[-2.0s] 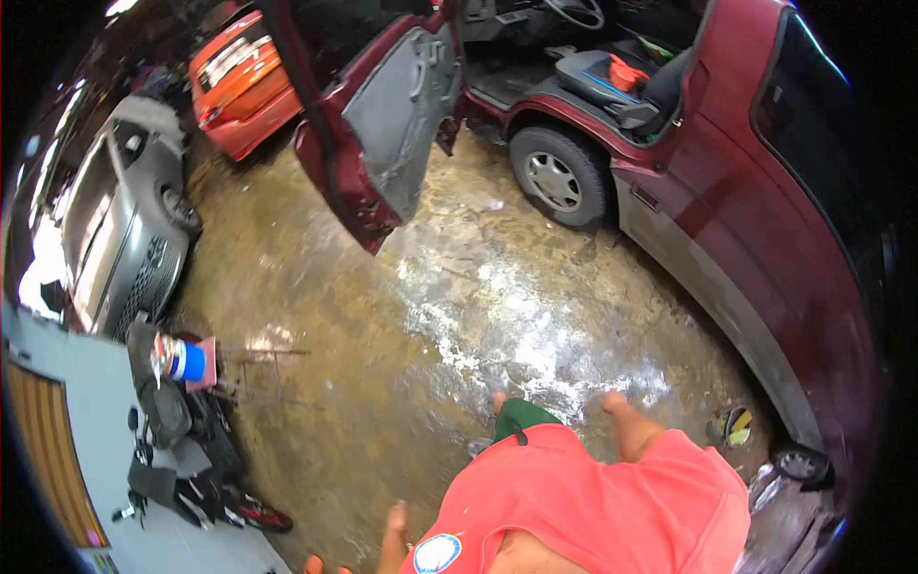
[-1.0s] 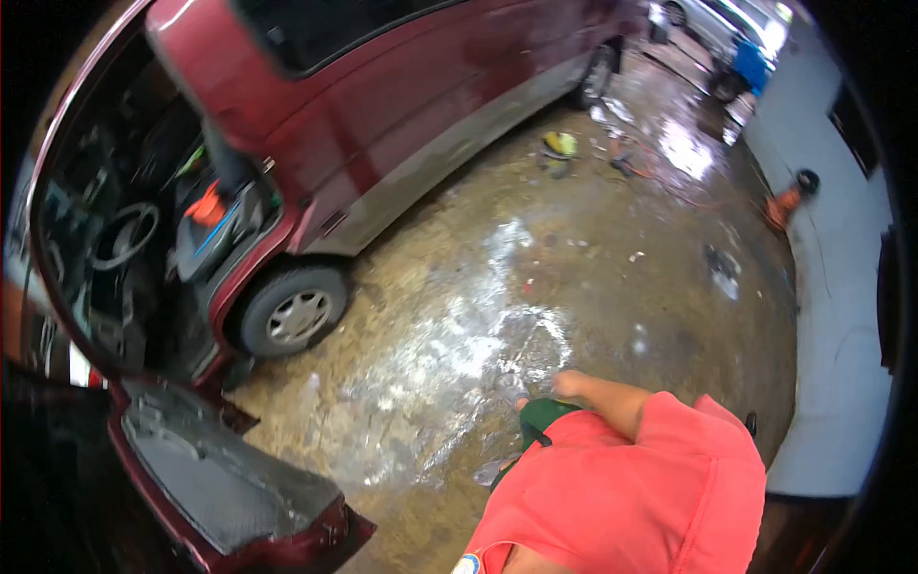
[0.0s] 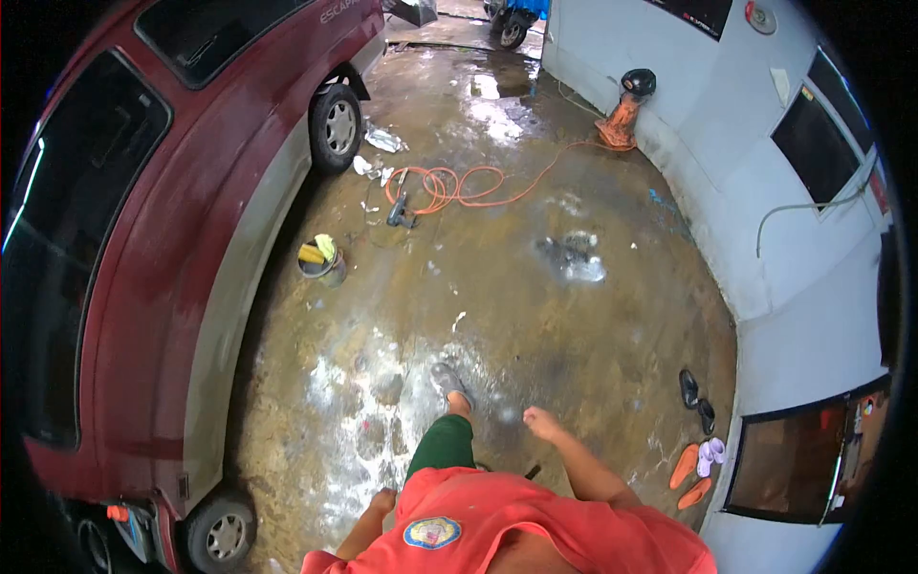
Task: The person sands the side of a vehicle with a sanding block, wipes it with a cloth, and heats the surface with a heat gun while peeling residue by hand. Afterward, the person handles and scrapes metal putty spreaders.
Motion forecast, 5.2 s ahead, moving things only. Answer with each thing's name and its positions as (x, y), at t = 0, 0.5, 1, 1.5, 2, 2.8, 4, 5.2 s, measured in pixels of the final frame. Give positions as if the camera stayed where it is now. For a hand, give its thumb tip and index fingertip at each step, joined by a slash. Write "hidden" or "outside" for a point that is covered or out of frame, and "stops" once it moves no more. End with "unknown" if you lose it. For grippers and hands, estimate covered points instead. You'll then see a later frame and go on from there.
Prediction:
left hand: (397, 495)/(397, 493) (399, 320)/(399, 322) (456, 210)/(454, 216) (440, 188)/(437, 195) (411, 99)/(411, 106) (390, 99)/(393, 104) (451, 93)/(457, 95) (414, 56)/(413, 62)
right hand: (524, 419)/(525, 420) (569, 390)/(570, 396) (581, 269)/(583, 273) (541, 148)/(542, 152) (518, 115)/(518, 121) (409, 66)/(406, 69) (325, 95)/(327, 96) (418, 52)/(415, 57)

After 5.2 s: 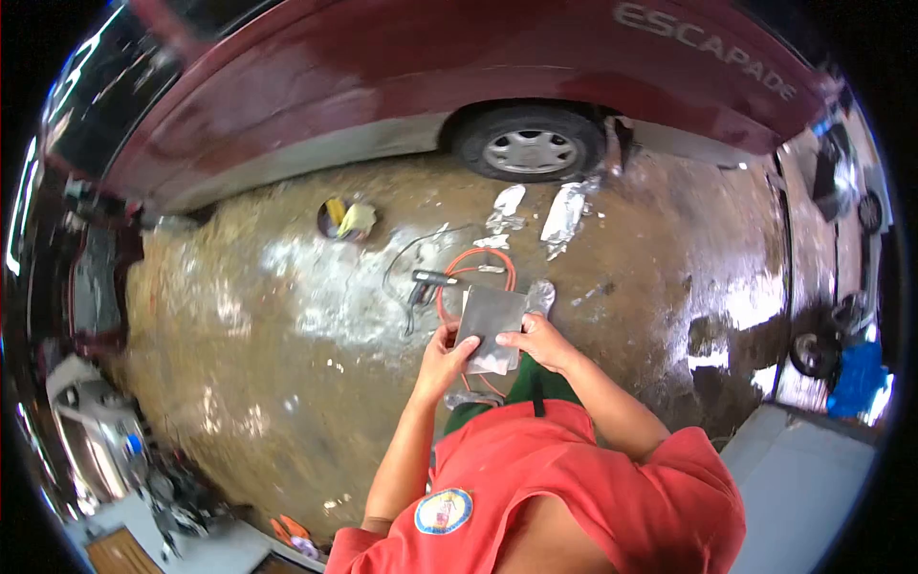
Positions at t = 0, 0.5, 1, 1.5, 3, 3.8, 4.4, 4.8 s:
large light metal putty spreader: (495, 324) (328, 449) (276, 413) (324, 430) (174, 417) (127, 439) (112, 414) (123, 398)
small dark metal putty spreader: (488, 333) (297, 470) (300, 478) (317, 489) (204, 455) (139, 440) (143, 433) (141, 431)
left hand: (466, 335)/(466, 329) (298, 481)/(300, 481) (302, 493)/(301, 486) (324, 507)/(324, 498) (205, 464)/(207, 459) (138, 450)/(140, 442) (145, 436)/(144, 436) (172, 427)/(172, 425)
right hand: (499, 335)/(494, 326) (332, 451)/(330, 439) (275, 406)/(279, 405) (329, 430)/(330, 428) (166, 408)/(169, 406) (132, 436)/(133, 433) (113, 406)/(109, 409) (122, 390)/(120, 389)

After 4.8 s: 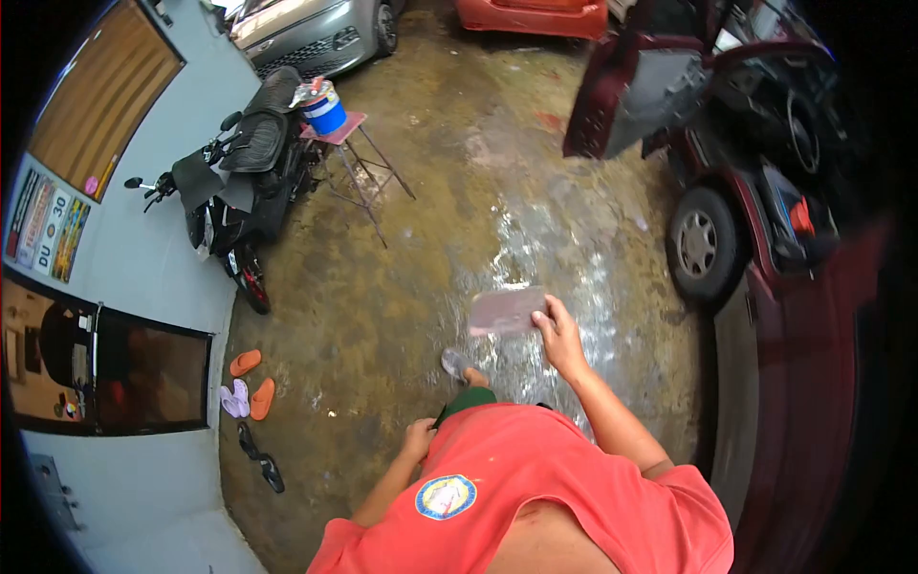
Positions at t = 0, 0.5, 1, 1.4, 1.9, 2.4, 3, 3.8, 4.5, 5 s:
large light metal putty spreader: (508, 311) (567, 314) (415, 107) (376, 98) (327, 114) (314, 128) (318, 112) (319, 104) (326, 95) (331, 94)
small dark metal putty spreader: (400, 330) (387, 246) (430, 138) (402, 111) (348, 109) (331, 117) (333, 99) (334, 89) stops
long white mixing stick: hidden hidden (299, 97) (299, 97) (299, 97) (299, 97) (299, 97) (302, 104) (298, 112) (306, 124)
left hand: (433, 427)/(435, 415) (381, 256)/(378, 246) (413, 135)/(415, 137) (388, 112)/(393, 113) (335, 112)/(342, 111) (321, 123)/(322, 125) (324, 104)/(321, 112) (329, 95)/(326, 97) (333, 84)/(329, 90) (337, 86)/(330, 93)
right hand: (536, 318)/(537, 300) (569, 292)/(570, 290) (441, 108)/(438, 109) (400, 89)/(396, 92) (376, 86)/(372, 92) (328, 74)/(328, 79) (295, 89)/(295, 96) (298, 88)/(298, 94) (294, 93)/(297, 95) (282, 99)/(298, 109)

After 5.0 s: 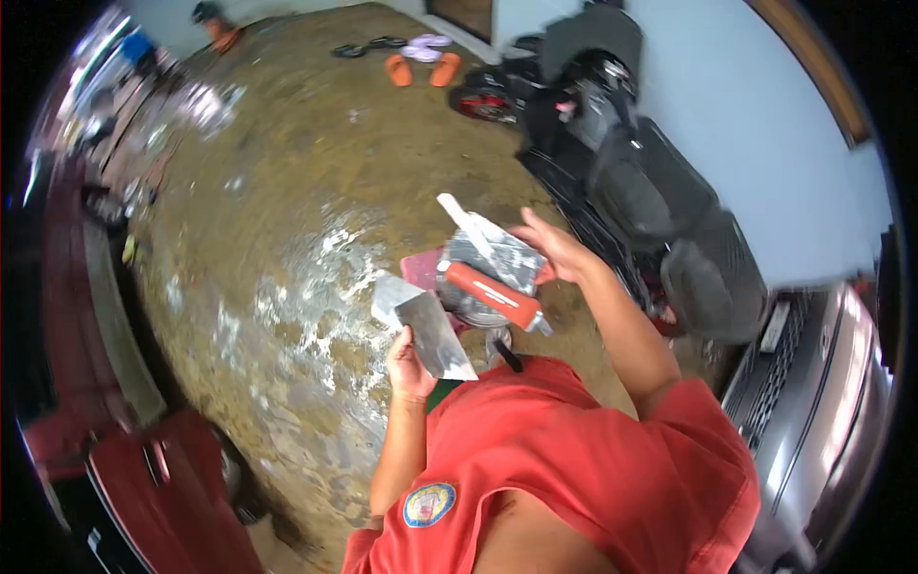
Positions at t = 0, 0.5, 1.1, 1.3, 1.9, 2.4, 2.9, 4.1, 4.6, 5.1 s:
large light metal putty spreader: (400, 303) (422, 286) (413, 319) (413, 317) (424, 317) (429, 318) (425, 322) (429, 318) (424, 306) (299, 342)
small dark metal putty spreader: (435, 337) (450, 328) (445, 352) (448, 353) (459, 357) (470, 359) (474, 356) (481, 348) (476, 354) (340, 378)
putty-stained scraper with orange handle: (495, 255) (495, 255) (504, 255) (502, 254) (507, 255) (502, 255) (499, 266) (498, 264) (499, 265) (371, 304)
long white mixing stick: (475, 237) (475, 237) (492, 237) (494, 239) (495, 239) (494, 239) (511, 266) (507, 280) (504, 294) (367, 323)
left hand: (404, 327)/(424, 309) (424, 315)/(441, 293) (418, 346)/(438, 311) (420, 346)/(441, 314) (429, 349)/(447, 324) (437, 351)/(461, 330) (438, 352)/(462, 338) (445, 344)/(470, 330) (438, 340)/(462, 328) (308, 371)/(329, 353)
right hand: (525, 210)/(500, 239) (551, 217)/(512, 246) (539, 235)/(529, 247) (537, 240)/(534, 250) (532, 236)/(534, 245) (525, 262)/(537, 244) (527, 255)/(532, 251) (528, 248)/(533, 252) (539, 256)/(542, 258) (399, 306)/(410, 300)

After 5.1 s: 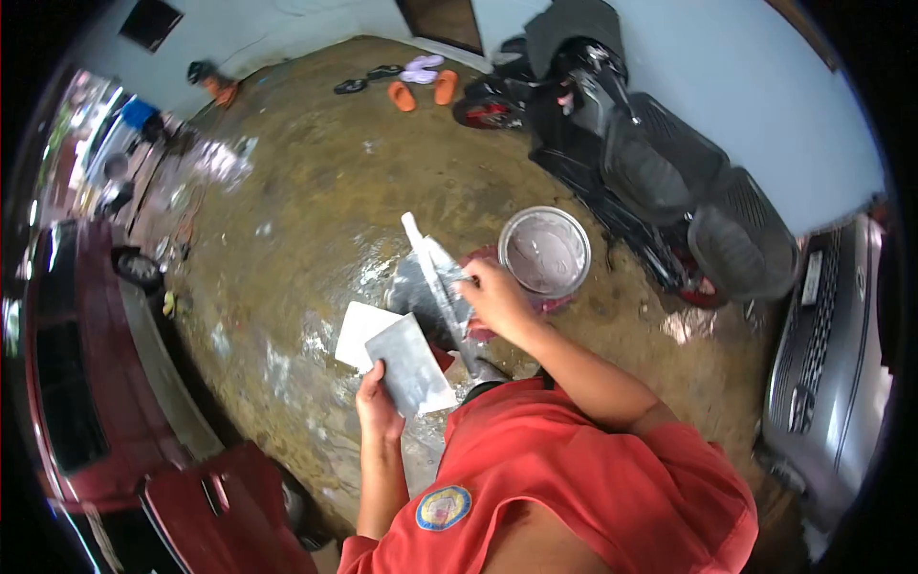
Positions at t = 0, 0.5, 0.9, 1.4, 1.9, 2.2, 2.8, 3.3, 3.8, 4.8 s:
large light metal putty spreader: (367, 336) (428, 326) (434, 317) (385, 322) (385, 354) (462, 282) (646, 276) (569, 295) (450, 330) (401, 410)
small dark metal putty spreader: (410, 366) (455, 350) (459, 341) (421, 340) (420, 380) (388, 380) (366, 359) (416, 402) (372, 371) (411, 366)
putty-stained scraper with orange handle: (433, 288) (475, 299) (484, 295) stops
long white mixing stick: (438, 291) (471, 291) (484, 292) stops
left hand: (379, 361)/(397, 344) (432, 343)/(444, 334) (437, 333)/(451, 327) (398, 339)/(412, 335) (402, 381)/(403, 389) (367, 373)/(378, 364) (356, 364)/(350, 349) (418, 398)/(411, 398) (368, 372)/(367, 358) (384, 409)/(390, 389)
right hand: (459, 288)/(467, 283) (490, 305)/(497, 297) (502, 327)/(508, 306) (496, 343)/(500, 322) (405, 350)/(410, 334) (479, 274)/(474, 258) (639, 312)/(638, 262) (580, 317)/(582, 290) (464, 352)/(465, 321) (426, 365)/(414, 359)

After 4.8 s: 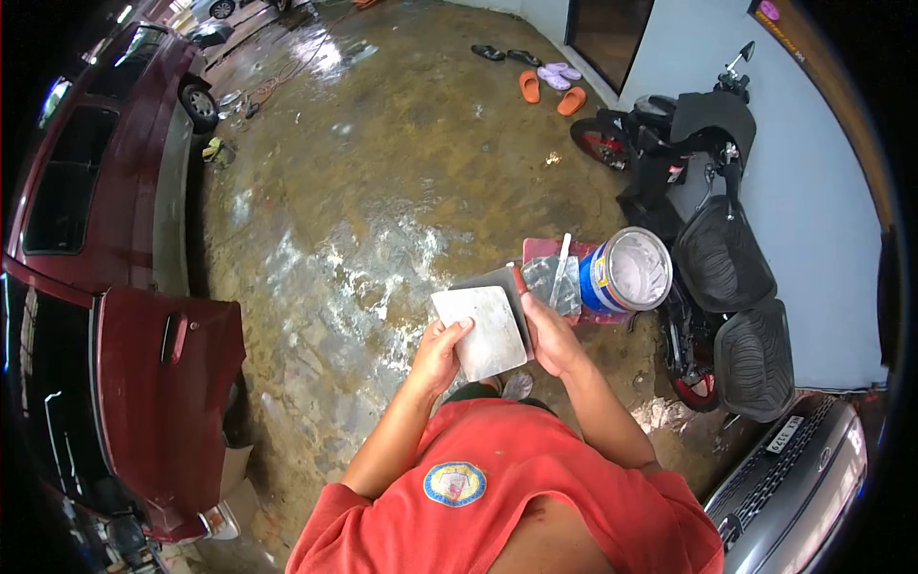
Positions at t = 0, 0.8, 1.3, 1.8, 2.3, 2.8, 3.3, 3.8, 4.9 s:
large light metal putty spreader: (480, 330) (354, 226) (287, 228) (250, 193) (262, 210) (245, 198) (243, 196) (241, 172) (260, 179)
small dark metal putty spreader: (502, 297) (395, 230) (296, 205) (279, 181) (272, 185) (272, 183) (267, 184) (277, 164) (263, 177)
left hand: (468, 320)/(477, 306) (367, 237)/(363, 229) (291, 221)/(300, 213) (257, 196)/(256, 184) (269, 205)/(277, 196) (256, 200)/(261, 188) (253, 200)/(257, 185) (208, 192)/(254, 173) (246, 217)/(261, 184)
right hand: (521, 301)/(505, 293) (387, 222)/(389, 214) (292, 202)/(294, 203) (274, 176)/(276, 171) (267, 182)/(269, 182) (268, 178)/(269, 173) (263, 179)/(265, 174) (276, 154)/(278, 148) (257, 170)/(260, 168)

